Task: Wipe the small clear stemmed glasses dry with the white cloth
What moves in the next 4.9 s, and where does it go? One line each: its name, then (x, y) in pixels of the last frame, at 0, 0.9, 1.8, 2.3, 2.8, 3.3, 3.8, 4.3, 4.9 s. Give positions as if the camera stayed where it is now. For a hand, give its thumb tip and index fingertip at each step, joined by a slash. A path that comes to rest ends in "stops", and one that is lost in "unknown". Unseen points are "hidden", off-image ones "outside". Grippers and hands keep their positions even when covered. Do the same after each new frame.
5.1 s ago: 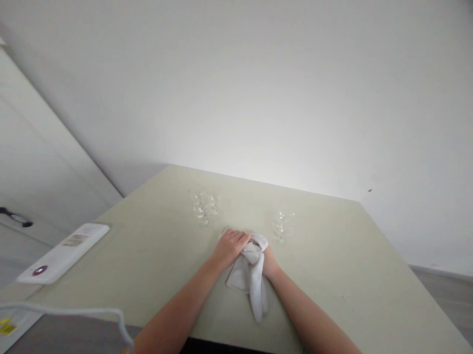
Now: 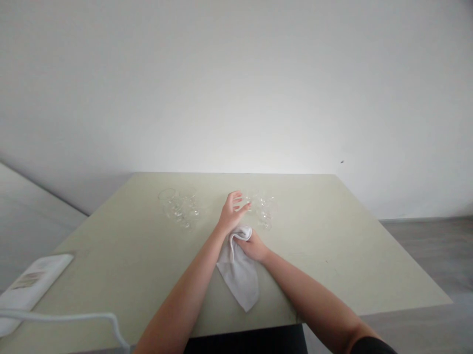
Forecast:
white cloth: (239, 269) (236, 257) (232, 242) (238, 246) (238, 246) (239, 248) (238, 247) (232, 247) (237, 255)
small clear stemmed glass: (180, 212) (178, 214) (226, 226) (228, 226) (229, 227) (230, 226) (229, 228) (228, 226) (229, 230)
left hand: (250, 204)/(241, 193) (195, 216)/(167, 214) (223, 223)/(230, 213) (227, 226)/(234, 216) (226, 226)/(231, 218) (228, 225)/(232, 219) (229, 226)/(233, 218) (226, 227)/(227, 224) (227, 233)/(229, 231)
right hand: (233, 237)/(230, 238) (244, 226)/(237, 230) (231, 229)/(230, 225) (237, 224)/(236, 224) (239, 222)/(234, 225) (234, 227)/(234, 228) (237, 225)/(235, 226) (228, 237)/(228, 229) (228, 234)/(227, 234)

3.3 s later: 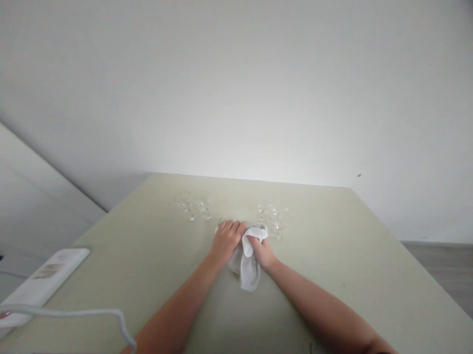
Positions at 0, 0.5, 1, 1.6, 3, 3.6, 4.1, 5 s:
white cloth: (249, 258) (248, 256) (242, 256) (247, 266) (247, 267) (246, 266) (242, 264) (256, 279)
left hand: (239, 232)/(243, 226) (240, 234)/(245, 226) (236, 234)/(238, 231) (237, 241)/(240, 239) (236, 240)/(237, 239) (232, 236)/(236, 232) (250, 239)/(240, 227) (240, 236)/(245, 223)
right hand: (246, 235)/(245, 236) (248, 233)/(246, 234) (238, 245)/(239, 237) (239, 242)/(238, 241) (235, 249)/(235, 244) (239, 242)/(239, 239) (237, 247)/(240, 244) (242, 247)/(236, 258)

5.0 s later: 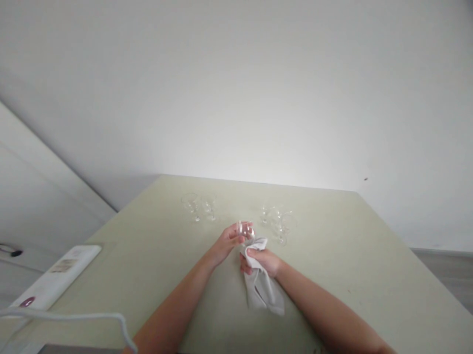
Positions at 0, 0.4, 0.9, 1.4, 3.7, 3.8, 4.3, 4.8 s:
white cloth: (260, 281) (258, 277) (247, 269) (248, 292) hidden (242, 285) (235, 259) (240, 256)
small clear stemmed glass: (246, 234) (248, 233) (234, 226) (231, 224) (267, 228) stops
small clear stemmed glass: (210, 208) (210, 208) (210, 208) (210, 208) (211, 210) (211, 211) (216, 215) (236, 238)
left hand: (245, 237)/(250, 225) (245, 238)/(249, 224) (239, 234)/(236, 214) (240, 231)/(231, 209) (223, 212)/(208, 207) (223, 211)/(212, 207) (223, 217)/(220, 217) (231, 234)/(236, 232)
right hand: (246, 249)/(240, 259) (245, 247)/(241, 254) (245, 241)/(239, 243) (237, 283)/(233, 277) unknown

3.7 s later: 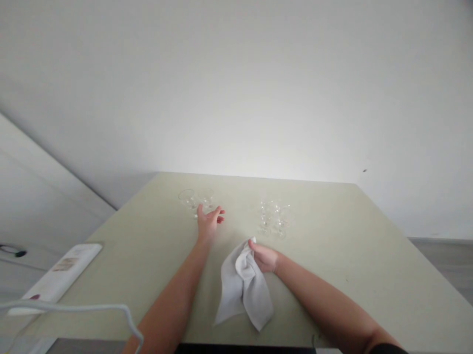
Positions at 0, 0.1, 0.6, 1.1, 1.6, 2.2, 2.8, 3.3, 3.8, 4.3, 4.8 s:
white cloth: hidden (242, 278) (235, 253) (239, 250) (237, 250) (238, 249) (237, 260) (241, 262) stops
small clear stemmed glass: (208, 206) (209, 207) (213, 211) (234, 232) (229, 236) (234, 240) (234, 238) (234, 241) (235, 241) (237, 232) (237, 232)
left hand: (221, 207)/(206, 203) (221, 207)/(210, 203) (221, 212)/(219, 212) (230, 229)/(235, 227) (233, 237)/(234, 237) (235, 232)/(236, 235) (233, 236)/(234, 235) (233, 236)/(234, 233) (232, 238)/(234, 233) (236, 230)/(237, 230) (236, 232)/(238, 229)

